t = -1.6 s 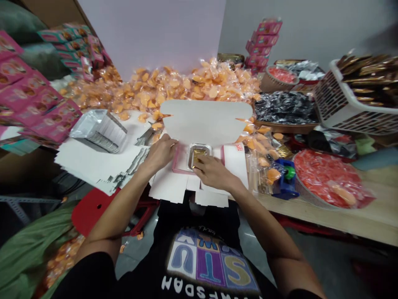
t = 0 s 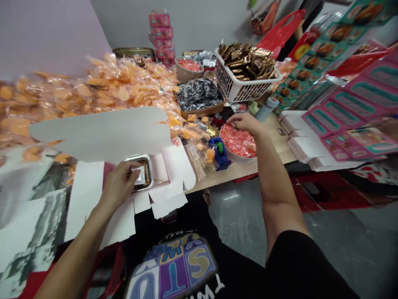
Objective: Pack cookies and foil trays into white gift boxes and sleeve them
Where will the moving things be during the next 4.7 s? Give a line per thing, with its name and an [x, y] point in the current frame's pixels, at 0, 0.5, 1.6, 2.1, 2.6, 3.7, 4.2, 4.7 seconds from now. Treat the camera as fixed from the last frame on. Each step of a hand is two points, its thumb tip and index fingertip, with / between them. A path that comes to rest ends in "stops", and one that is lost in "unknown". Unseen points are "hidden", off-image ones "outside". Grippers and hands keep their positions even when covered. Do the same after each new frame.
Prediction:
single foil tray: [138, 173] [138, 173] [138, 173] [138, 173] [138, 173] [138, 173] [138, 173] [129, 177]
small silver sachet: [139, 175] [131, 178] [136, 177] [136, 177] [136, 177] hidden hidden hidden
small black packet: [230, 124] hidden [128, 176] [122, 175] stops
small red packet: hidden [240, 137] [116, 173] stops
wrapped orange cookie: hidden hidden hidden hidden [2, 155] [123, 173] [121, 188] [125, 185]
clear packet of orange cookies: hidden hidden hidden [187, 130] [177, 138] [146, 172] [134, 169] [148, 172]
left hand: [138, 171]/[139, 168] [123, 172]/[131, 169] unknown
right hand: [232, 126]/[226, 124] [239, 136]/[236, 136] [143, 172]/[133, 174] [185, 122]/[184, 120] [184, 138]/[176, 127] [155, 168]/[147, 170] [139, 170]/[123, 164] [155, 158]/[145, 162]

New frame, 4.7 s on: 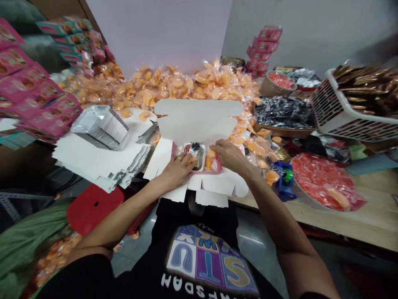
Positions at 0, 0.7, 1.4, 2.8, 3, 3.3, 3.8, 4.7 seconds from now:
pink cardboard gift box: [197, 148] [198, 147] [197, 151] [214, 152] [214, 152] [213, 151] stops
wrapped orange cookie: [192, 160] [188, 162] [183, 164] hidden hidden hidden hidden hidden
left hand: [190, 171]/[196, 162] [204, 176]/[201, 150] [174, 141]/[176, 143] [201, 150]/[195, 140] [202, 150]/[194, 140] [203, 149]/[196, 141] [184, 135]/[186, 138] [189, 126]/[192, 135]
right hand: [221, 151]/[210, 151] [210, 167]/[207, 161] unknown

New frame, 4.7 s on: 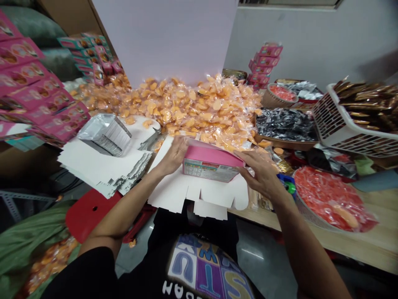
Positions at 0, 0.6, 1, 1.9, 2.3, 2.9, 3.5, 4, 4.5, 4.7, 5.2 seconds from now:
pink cardboard gift box: [212, 159] [211, 158] [211, 162] [219, 167] [216, 167] [218, 169] [216, 169] [218, 167] [216, 166] [215, 167] [219, 168]
left hand: [188, 137]/[192, 145] [180, 146]/[188, 140] [191, 146]/[194, 149] [230, 171]/[233, 164] [230, 172]/[233, 164] [229, 172]/[233, 168] [224, 173]/[229, 172] [236, 171]/[232, 168] [234, 169]/[230, 166] [234, 169]/[229, 166] [242, 173]/[234, 170]
right hand: [237, 166]/[230, 151] [236, 164]/[230, 151] [233, 166]/[224, 153] [291, 203]/[294, 208] [290, 199]/[297, 209] unknown

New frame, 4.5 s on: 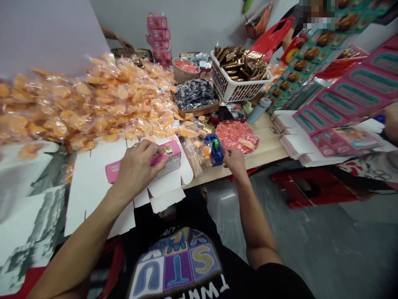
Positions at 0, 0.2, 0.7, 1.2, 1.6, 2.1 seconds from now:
left hand: [164, 156]/[160, 155] [163, 156]/[159, 156] [167, 157]/[163, 158] [130, 176]/[133, 165] [130, 177]/[136, 172] [132, 172]/[139, 166]
right hand: [222, 153]/[220, 154] [220, 154]/[220, 157] [220, 159]/[225, 163] [189, 170]/[190, 171] [131, 172]/[143, 146] [138, 172]/[147, 147]

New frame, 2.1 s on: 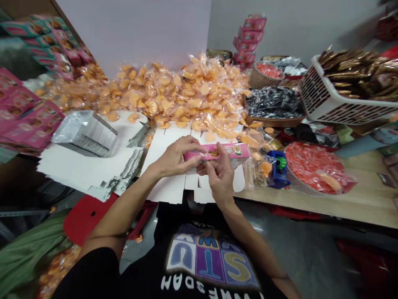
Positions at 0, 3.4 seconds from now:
right hand: [203, 159]/[214, 140] [207, 177]/[201, 172]

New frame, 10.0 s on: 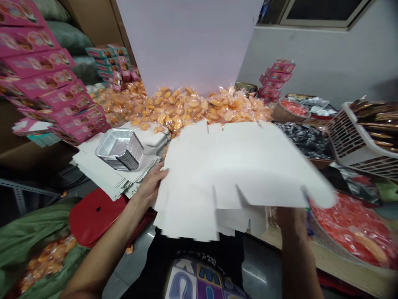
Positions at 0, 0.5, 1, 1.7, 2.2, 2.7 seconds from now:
teal and white box blank: [233, 173] [198, 181] [210, 186] [235, 176] [224, 177] [228, 176]

